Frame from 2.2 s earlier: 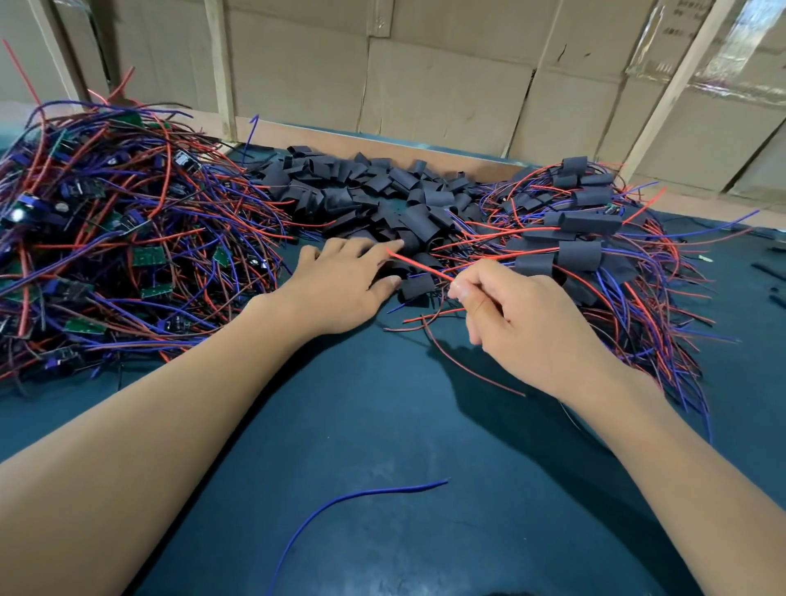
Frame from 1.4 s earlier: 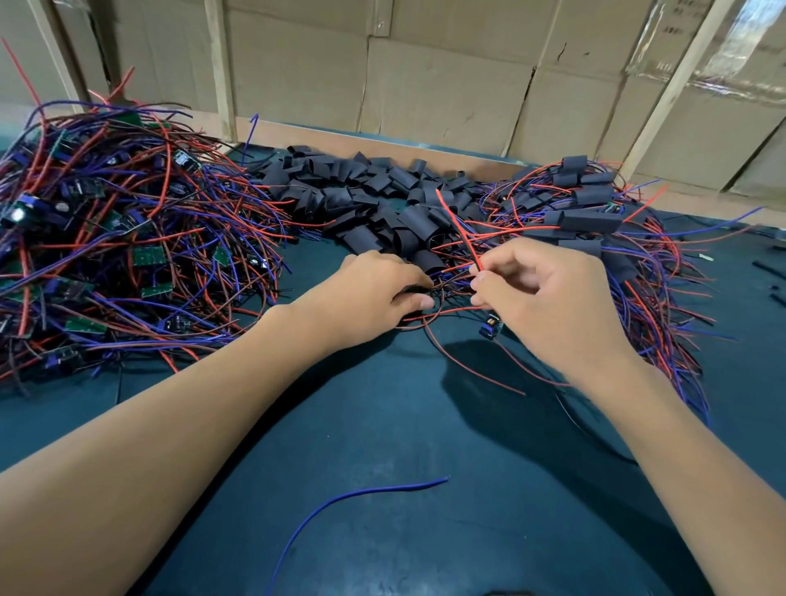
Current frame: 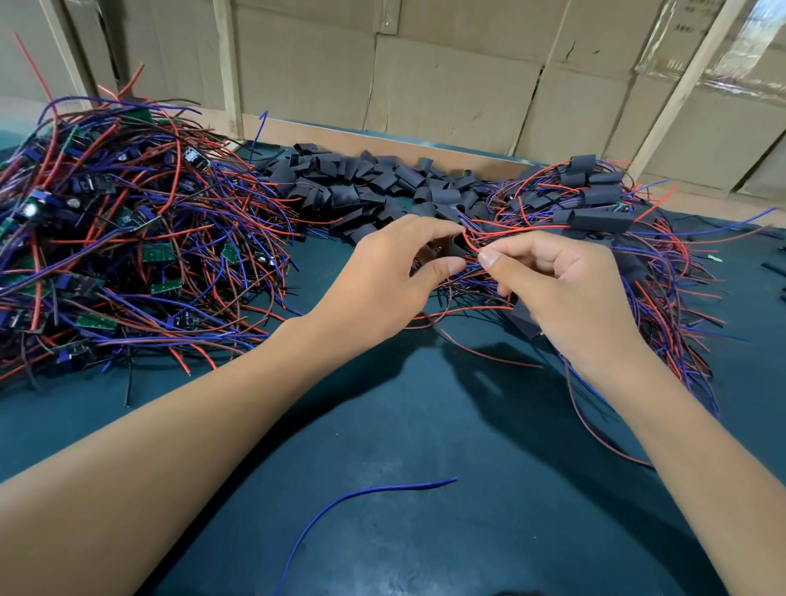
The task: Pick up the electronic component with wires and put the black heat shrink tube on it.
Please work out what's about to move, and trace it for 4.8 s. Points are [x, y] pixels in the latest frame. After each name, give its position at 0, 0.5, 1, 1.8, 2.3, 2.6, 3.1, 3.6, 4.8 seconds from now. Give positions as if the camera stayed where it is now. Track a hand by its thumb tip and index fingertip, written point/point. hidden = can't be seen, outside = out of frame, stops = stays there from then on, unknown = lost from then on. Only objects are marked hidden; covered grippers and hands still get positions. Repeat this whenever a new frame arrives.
small circuit board with wires: [481, 261] [475, 257] [503, 305] [484, 266] [470, 254] [475, 257] [472, 254] [476, 254] [497, 245]
black heat shrink tube: [452, 247] [451, 249] [390, 205] [446, 254] [451, 253] [456, 259] [453, 256] [457, 256] [485, 250]
left hand: [454, 262]/[461, 228] [452, 262]/[458, 229] [397, 194]/[399, 194] [439, 256]/[445, 242] [445, 257]/[455, 235] [447, 260]/[461, 237] [444, 258]/[463, 237] [447, 261]/[465, 234] [475, 268]/[477, 212]
right hand: [488, 255]/[480, 256] [480, 260]/[475, 265] [475, 268]/[478, 278] [480, 266]/[469, 245] [483, 252]/[479, 258] [491, 259]/[482, 259] [489, 260]/[480, 259] [487, 256]/[488, 257] [503, 242]/[524, 223]

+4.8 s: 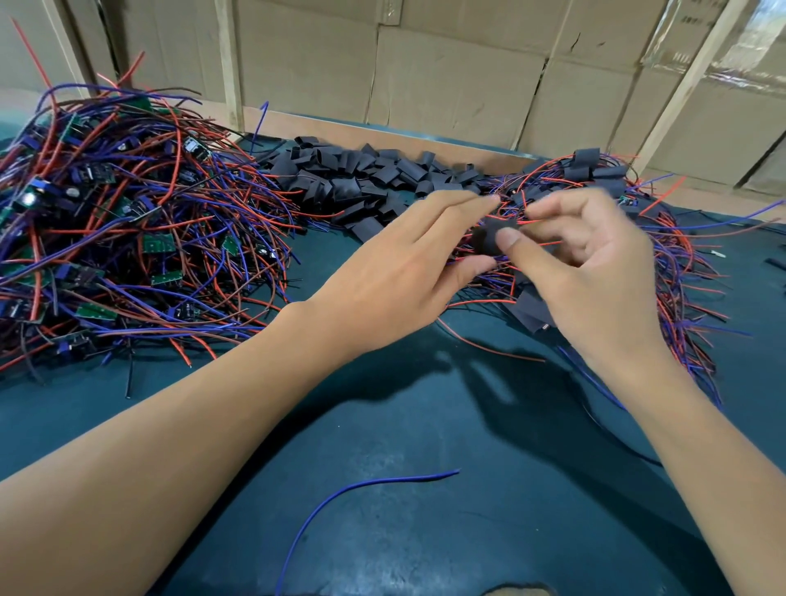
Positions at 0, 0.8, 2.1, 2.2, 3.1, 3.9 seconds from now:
small circuit board with wires: [501, 234] [622, 228] hidden hidden hidden hidden
black heat shrink tube: [490, 236] [622, 228] hidden hidden hidden hidden
black heat shrink tube: hidden hidden hidden hidden [452, 315] [476, 272]
left hand: [479, 256]/[481, 200] [413, 267]/[413, 225] [402, 248]/[396, 240] [408, 228]/[398, 221] [323, 249]/[295, 221] [462, 242]/[481, 237]
right hand: [508, 230]/[529, 211] [617, 233]/[587, 223] [548, 259]/[496, 253] [516, 267]/[472, 265] [452, 324]/[456, 311] [465, 288]/[474, 265]

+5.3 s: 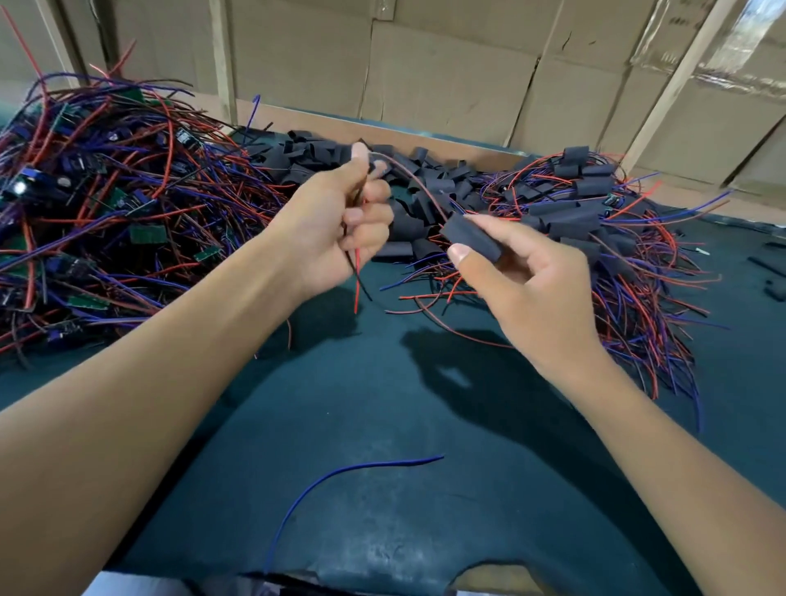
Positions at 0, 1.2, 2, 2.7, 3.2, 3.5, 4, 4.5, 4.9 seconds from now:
small circuit board with wires: [367, 172] [334, 206] [350, 212] [367, 196] [379, 181] [405, 182] [377, 206] [437, 234] [444, 227]
black heat shrink tube: [472, 238] [447, 267] [449, 265] [446, 267] [446, 265] [466, 267] [493, 262] [485, 248] [475, 244]
left hand: [371, 152]/[391, 171] [310, 157]/[358, 133] [329, 168]/[377, 150] [357, 148]/[407, 147] [411, 178]/[427, 190] [440, 192]/[471, 211] [394, 165]/[424, 212] [440, 236]/[460, 229] [435, 225]/[441, 220]
right hand: [462, 246]/[465, 216] [433, 292]/[435, 246] [425, 291]/[435, 243] [428, 292]/[428, 250] [428, 285]/[435, 245] [444, 272]/[445, 257] [462, 253]/[460, 237] [461, 261]/[474, 218] [462, 256]/[479, 213]

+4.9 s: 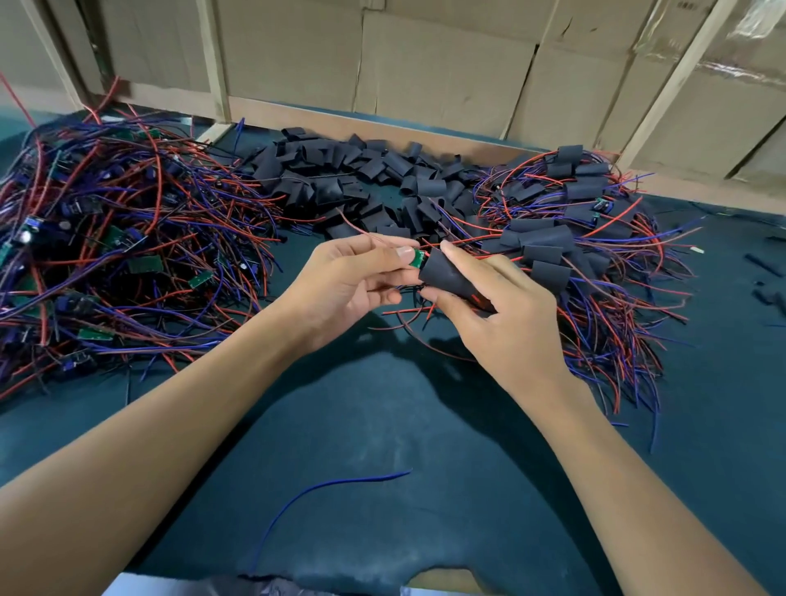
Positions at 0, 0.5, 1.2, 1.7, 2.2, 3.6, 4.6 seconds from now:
small circuit board with wires: [418, 259] [429, 270] [594, 220] hidden hidden hidden hidden
black heat shrink tube: [448, 274] [446, 277] [582, 223] hidden hidden hidden hidden
small circuit board with wires: hidden hidden hidden hidden hidden [223, 253] [250, 265]
black heat shrink tube: hidden hidden hidden [366, 265] [370, 270] [380, 253] [416, 267]
left hand: [408, 258]/[415, 251] [419, 261]/[423, 277] [363, 248]/[349, 221] [294, 193]/[303, 168] [258, 249]/[241, 225] [340, 235]/[377, 231] [384, 232]/[397, 189]
right hand: [435, 286]/[453, 243] [443, 283]/[460, 246] [553, 237]/[573, 190] [349, 289]/[364, 265] [359, 274]/[368, 251] [391, 279]/[395, 254] [393, 241]/[388, 248]

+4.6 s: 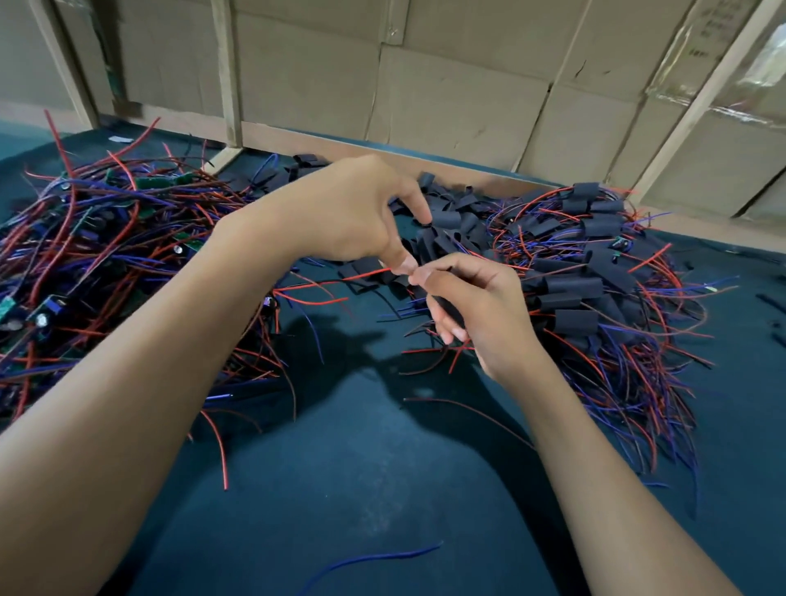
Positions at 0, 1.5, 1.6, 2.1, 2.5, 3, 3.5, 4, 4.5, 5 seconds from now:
small circuit board with wires: [270, 299] [295, 296] [298, 294] [300, 295] [329, 292] [359, 218] [410, 217] [433, 239] [447, 266] [442, 258]
black heat shrink tube: [447, 305] [461, 273] [462, 271] [443, 293] [456, 284] [482, 269] [470, 278] [456, 282] [453, 279] [450, 264]
left hand: [414, 267]/[427, 222] [428, 255]/[423, 264] [433, 255]/[427, 264] [436, 281]/[445, 257] [438, 283]/[447, 237] [398, 220]/[398, 206] [410, 229]/[444, 220] [419, 246]/[452, 224] [443, 263]/[457, 262] [417, 151]/[411, 174]
right hand: [423, 276]/[417, 283] [419, 275]/[457, 270] [421, 273]/[458, 269] [405, 289]/[450, 302] [437, 270]/[454, 297] [455, 237]/[488, 299] [431, 253]/[471, 300] [415, 255]/[438, 297] [411, 265]/[446, 309] [395, 265]/[430, 235]

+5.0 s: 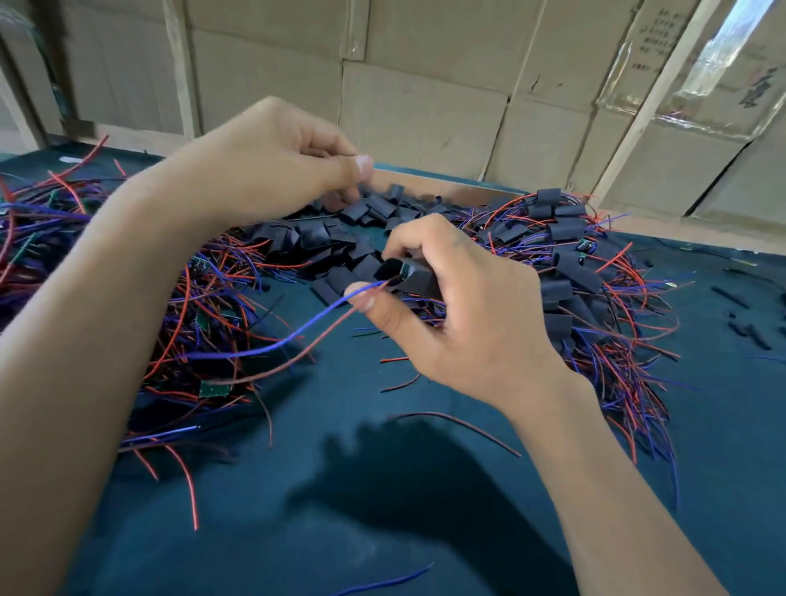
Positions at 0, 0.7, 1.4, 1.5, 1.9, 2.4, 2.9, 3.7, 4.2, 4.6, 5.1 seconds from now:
small circuit board with wires: [405, 273] [527, 262] hidden hidden hidden hidden hidden hidden hidden hidden hidden
black heat shrink tube: [414, 278] [522, 262] hidden hidden hidden hidden hidden hidden hidden hidden hidden
small circuit board with wires: hidden [288, 278] [387, 290] [402, 299] [434, 326] [454, 370] [458, 363] [458, 374] [458, 381] [473, 391] [460, 377]
black heat shrink tube: hidden hidden hidden hidden [337, 283] [340, 278] [379, 252] [381, 242] [390, 257] [394, 253] [384, 253]
left hand: [375, 165]/[371, 188] [300, 303]/[308, 302] [439, 204]/[428, 201] [428, 173]/[413, 206] [342, 301]/[346, 272] [346, 283]/[330, 277] [380, 263]/[387, 251] [379, 255]/[389, 237] [386, 267]/[400, 248] [392, 261]/[394, 249] [385, 259]/[380, 258]
right hand: [357, 282]/[393, 249] [510, 258]/[534, 229] [404, 244]/[377, 240] [411, 247]/[386, 242] [442, 243]/[408, 244] [430, 244]/[402, 266] [424, 242]/[416, 280] [422, 254]/[427, 294] [414, 268]/[422, 301] [422, 260]/[432, 285] [404, 270]/[411, 282]

